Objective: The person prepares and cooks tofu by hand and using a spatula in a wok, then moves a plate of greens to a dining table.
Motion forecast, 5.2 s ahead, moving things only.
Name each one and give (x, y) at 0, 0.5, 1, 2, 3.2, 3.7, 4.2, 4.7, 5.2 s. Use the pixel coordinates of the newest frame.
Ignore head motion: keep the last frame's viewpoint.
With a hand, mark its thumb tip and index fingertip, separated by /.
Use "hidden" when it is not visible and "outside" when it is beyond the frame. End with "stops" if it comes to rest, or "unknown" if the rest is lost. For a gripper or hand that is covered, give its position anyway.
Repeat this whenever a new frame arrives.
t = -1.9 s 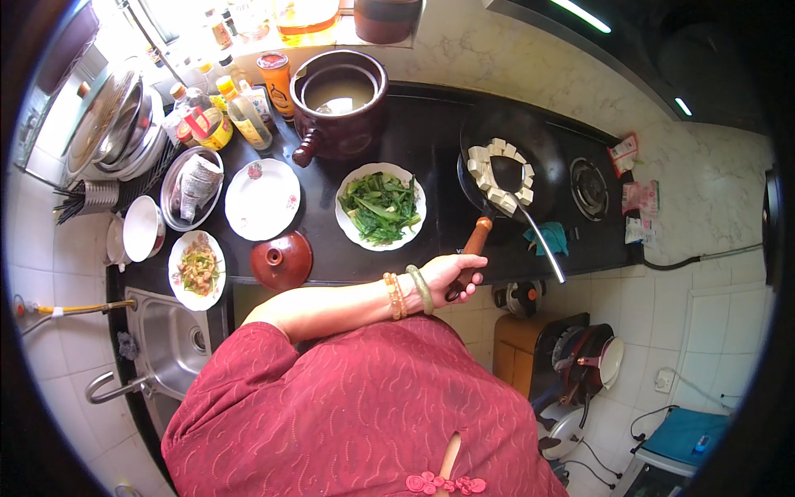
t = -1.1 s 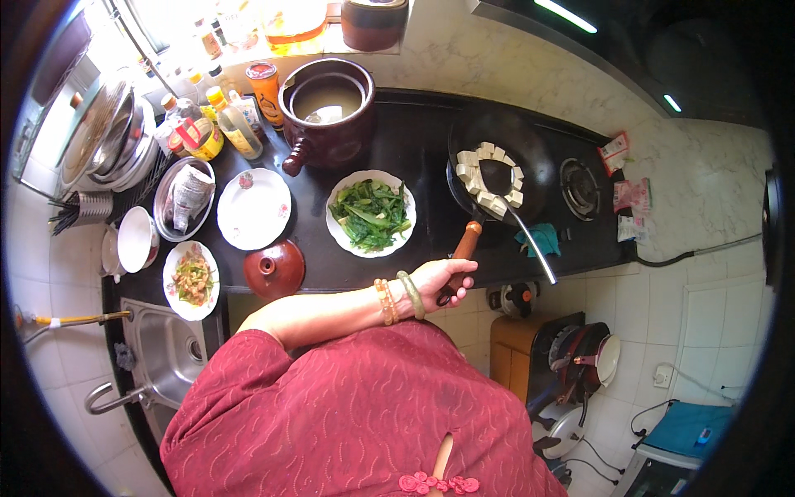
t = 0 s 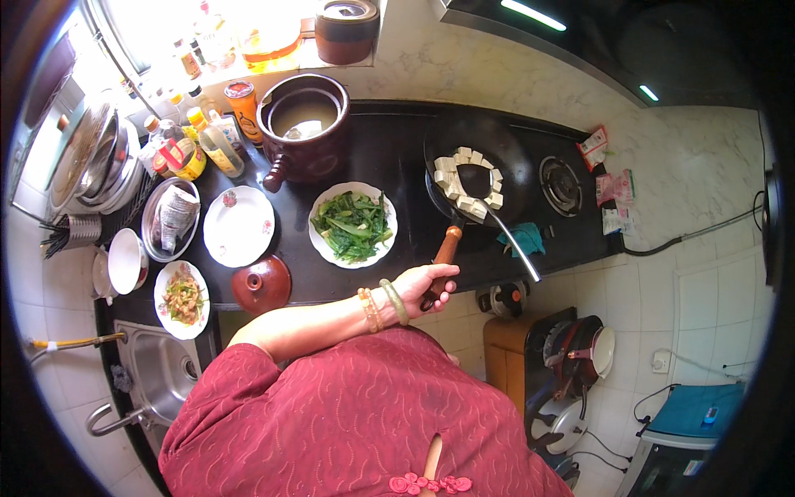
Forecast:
black wok with wooden handle and tofu cubes: (477, 170) (476, 169) (477, 169) (471, 162) (505, 190) (505, 190) hidden hidden hidden
white plate of leafy greens: (353, 225) (353, 225) (353, 225) (349, 224) (476, 423) outside outside outside outside
left hand: (456, 268)/(455, 271) (455, 268)/(456, 272) (454, 268)/(450, 272) (431, 292)/(432, 285) (435, 382)/(437, 378) (487, 485)/(485, 485) outside outside outside

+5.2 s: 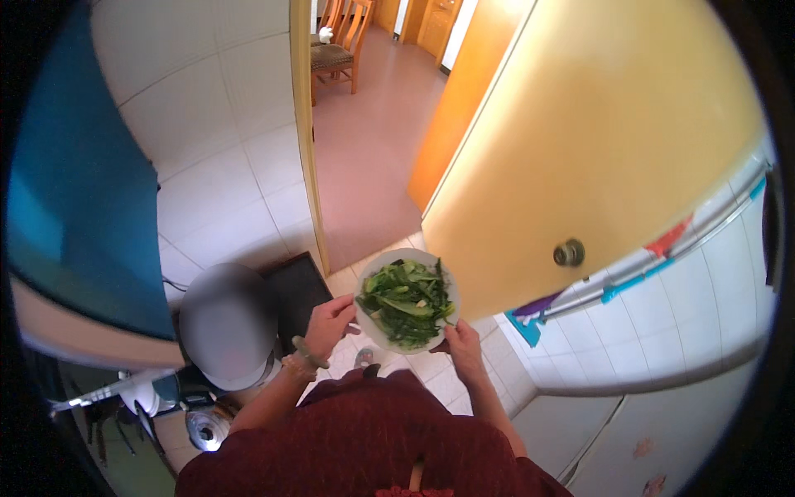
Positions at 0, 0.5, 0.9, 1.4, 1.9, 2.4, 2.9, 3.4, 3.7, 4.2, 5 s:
white plate of leafy greens: (406, 301) (426, 158) (378, 97) (366, 47) (331, 22) (283, 19) (256, 38) (251, 41) (251, 40) (260, 22) hidden
left hand: (353, 306)/(362, 297) (388, 175)/(391, 172) (352, 124)/(353, 123) (342, 49)/(343, 51) (301, 126)/(300, 131) (290, 129)/(292, 133) (323, 123)/(324, 127) (329, 112)/(330, 117) (339, 113)/(340, 118) (373, 120)/(372, 119) (430, 146)/(427, 148)
right hand: (445, 324)/(435, 320) (460, 176)/(452, 178) (408, 112)/(402, 117) (389, 51)/(384, 54) (349, 22)/(345, 24) (297, 20)/(294, 23) (265, 41)/(264, 43) (260, 44)/(260, 47) (261, 42)/(260, 45) (249, 36)/(244, 37) (373, 140)/(377, 142)

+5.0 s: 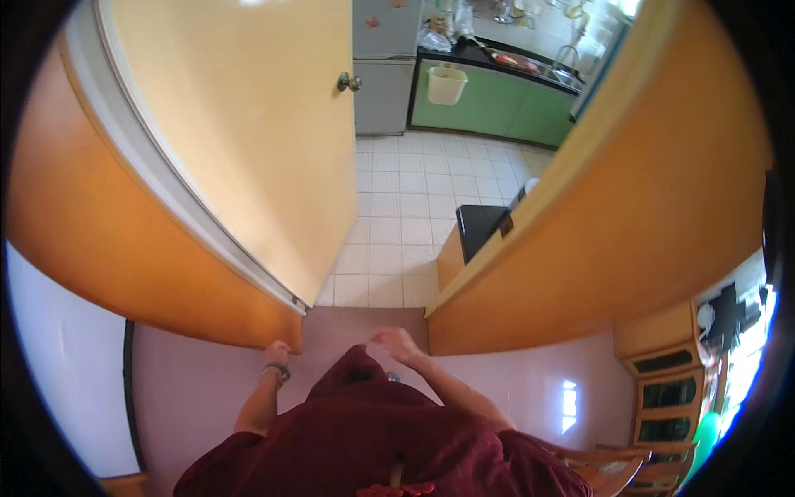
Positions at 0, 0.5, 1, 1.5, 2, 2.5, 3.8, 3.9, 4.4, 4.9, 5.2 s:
left hand: (286, 347)/(288, 350) (311, 285)/(306, 293) (335, 203)/(337, 207) (367, 163)/(367, 168) (458, 109)/(459, 112) (467, 125)/(463, 127) (597, 115)/(598, 119) (605, 116)/(606, 120) (639, 130)/(639, 134) (643, 129)/(642, 131) (644, 127)/(642, 129)
right hand: (381, 339)/(375, 340) (408, 228)/(401, 239) (442, 198)/(441, 207) (474, 194)/(473, 199) (485, 204)/(481, 207) (544, 165)/(541, 167) (608, 163)/(607, 165) (617, 159)/(617, 163) (646, 143)/(652, 152) (657, 140)/(656, 140) (662, 141)/(662, 140)

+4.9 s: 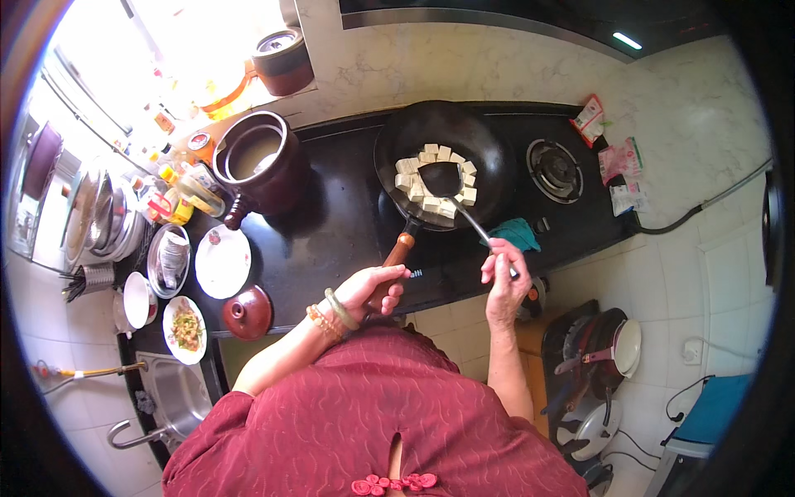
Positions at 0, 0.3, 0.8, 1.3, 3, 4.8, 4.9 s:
metal spatula: (467, 216) (490, 195) (486, 207) (489, 205) (472, 197) (468, 197) (466, 201)
right hand: (504, 255)/(495, 251) (536, 246)/(526, 237) (527, 242)/(519, 232) (539, 226)/(525, 220) (518, 218)/(502, 212) (515, 219)/(499, 214) (513, 222)/(497, 217)

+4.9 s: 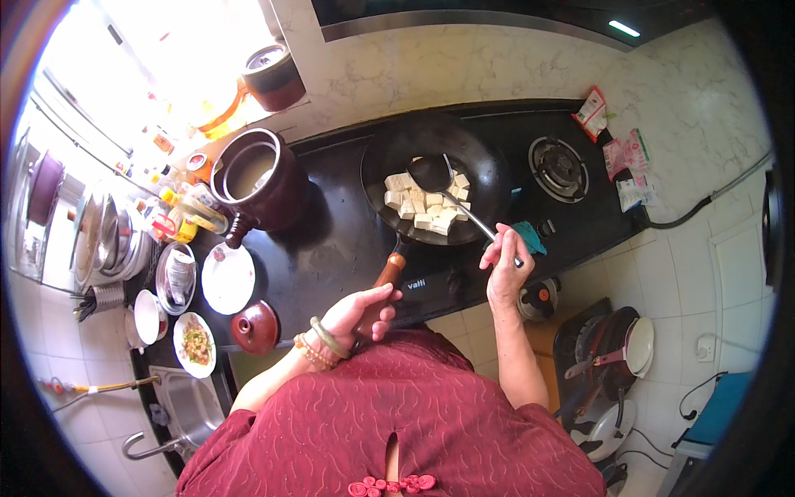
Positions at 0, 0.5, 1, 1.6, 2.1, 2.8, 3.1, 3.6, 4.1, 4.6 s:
black wok with wooden handle and tofu cubes: (434, 180) (432, 179) (431, 176) (430, 172) (428, 171) (427, 168) (428, 168) (428, 167) (431, 164) (437, 152)
metal spatula: (463, 210) (466, 211) (484, 214) (480, 216) (483, 216) (484, 218) (486, 216) (483, 219) (477, 221) (481, 211)
left hand: (389, 287)/(397, 298) (388, 287)/(397, 298) (388, 286)/(395, 295) (387, 282)/(393, 292) (386, 279)/(391, 288) (386, 277)/(390, 287) (386, 276)/(390, 286) (387, 276)/(392, 285) (389, 272)/(393, 281) (398, 262)/(399, 262)
right hand: (512, 230)/(496, 226) (520, 232)/(504, 227) (539, 235)/(524, 230) (536, 240)/(520, 235) (540, 241)/(525, 235) (542, 242)/(526, 237) (544, 240)/(530, 235) (542, 243)/(528, 238) (541, 240)/(524, 236) (544, 229)/(529, 226)

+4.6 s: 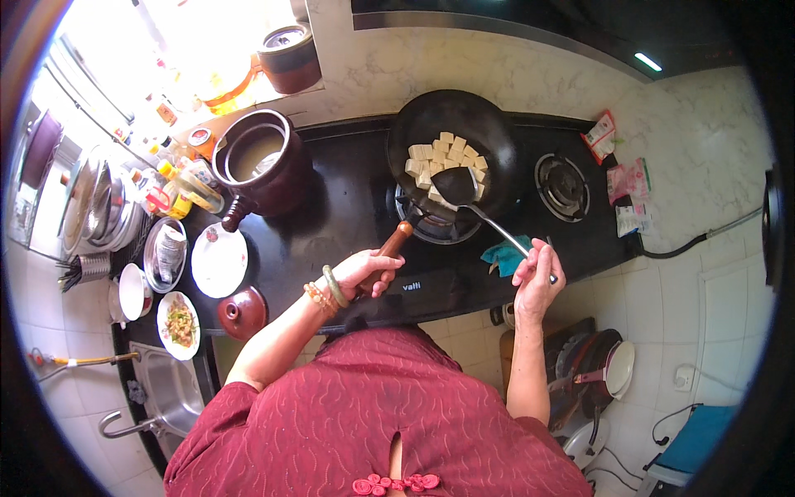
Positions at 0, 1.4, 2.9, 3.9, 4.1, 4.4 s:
black wok with wooden handle and tofu cubes: (452, 157) (455, 159) (476, 183) stops
left hand: (400, 262)/(400, 262) (416, 282)/(409, 273) (419, 305)/(415, 296) stops

